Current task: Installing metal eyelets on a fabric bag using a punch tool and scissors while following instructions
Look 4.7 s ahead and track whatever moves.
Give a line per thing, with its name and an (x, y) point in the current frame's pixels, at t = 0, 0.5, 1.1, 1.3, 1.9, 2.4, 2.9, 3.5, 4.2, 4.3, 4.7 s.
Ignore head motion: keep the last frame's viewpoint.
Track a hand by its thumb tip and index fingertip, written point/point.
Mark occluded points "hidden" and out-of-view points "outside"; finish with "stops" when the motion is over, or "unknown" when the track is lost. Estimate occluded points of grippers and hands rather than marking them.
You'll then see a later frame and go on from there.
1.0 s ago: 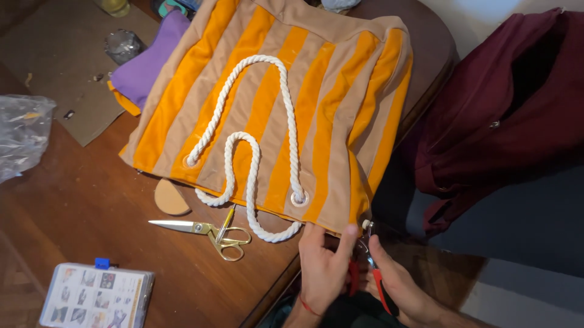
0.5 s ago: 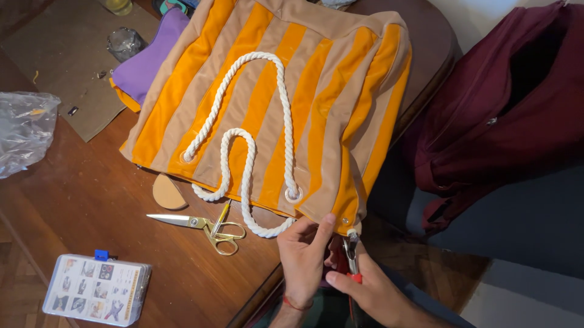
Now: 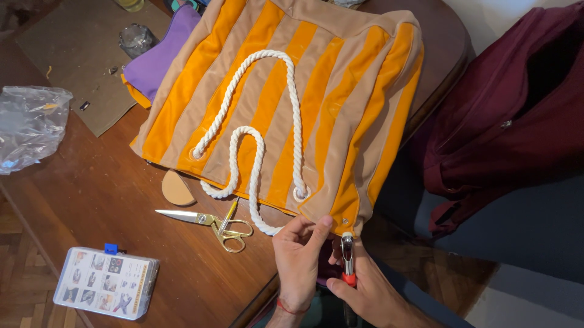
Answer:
orange and beige striped bag: (283, 111) (284, 113) (265, 126) (271, 123) (258, 118) (262, 133) (259, 140) (254, 135) stops
red-handled eyelet pliers: (348, 266) (347, 271) (345, 188) (236, 111) stops
left hand: (329, 218)/(330, 228) (310, 212)/(317, 213) (235, 214)/(230, 202) (266, 223)/(242, 202) (264, 228)/(264, 215) (304, 220)/(301, 199) (290, 210)/(295, 189) (285, 195)/(266, 190) (290, 210)/(277, 178) (288, 209)/(274, 178) (283, 210)/(266, 178)
right hand: (332, 281)/(333, 257) (334, 292)/(326, 259) (327, 221)/(320, 185) (248, 136)/(240, 107) (262, 193)/(265, 181) (331, 202)/(325, 195) (330, 194)/(323, 186) (320, 209)/(320, 204) (315, 207)/(317, 200) (313, 204)/(316, 199) (317, 205)/(320, 193)

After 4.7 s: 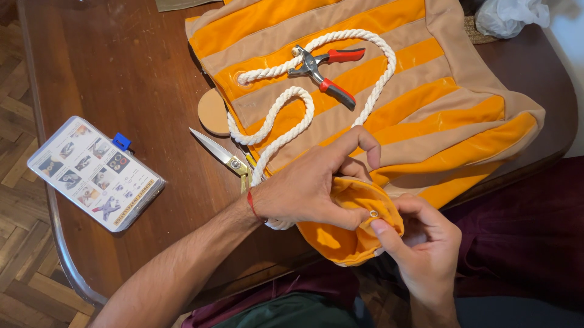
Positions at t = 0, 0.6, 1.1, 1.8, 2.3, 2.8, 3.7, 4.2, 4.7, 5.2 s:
orange and beige striped bag: (362, 109) (365, 107) (368, 109) (376, 131) (383, 139) (385, 137) (386, 132) (389, 134) (384, 136) (379, 126)
left hand: (368, 217)/(370, 172) (374, 215)/(365, 175) (357, 210)/(370, 192) (326, 232)/(326, 222) (335, 260)/(338, 255) (337, 256)/(341, 261) (330, 267)/(339, 260) (335, 255)/(332, 262) (334, 257)/(330, 258) (331, 223)/(320, 221)
right hand: (375, 221)/(385, 211) (382, 212)/(382, 207) (384, 249)/(393, 209) (330, 267)/(339, 255) (354, 273)/(350, 264) (361, 272)/(365, 275) (356, 255)/(383, 263) (357, 257)/(383, 253) (330, 282)/(355, 256) (337, 245)/(357, 231)

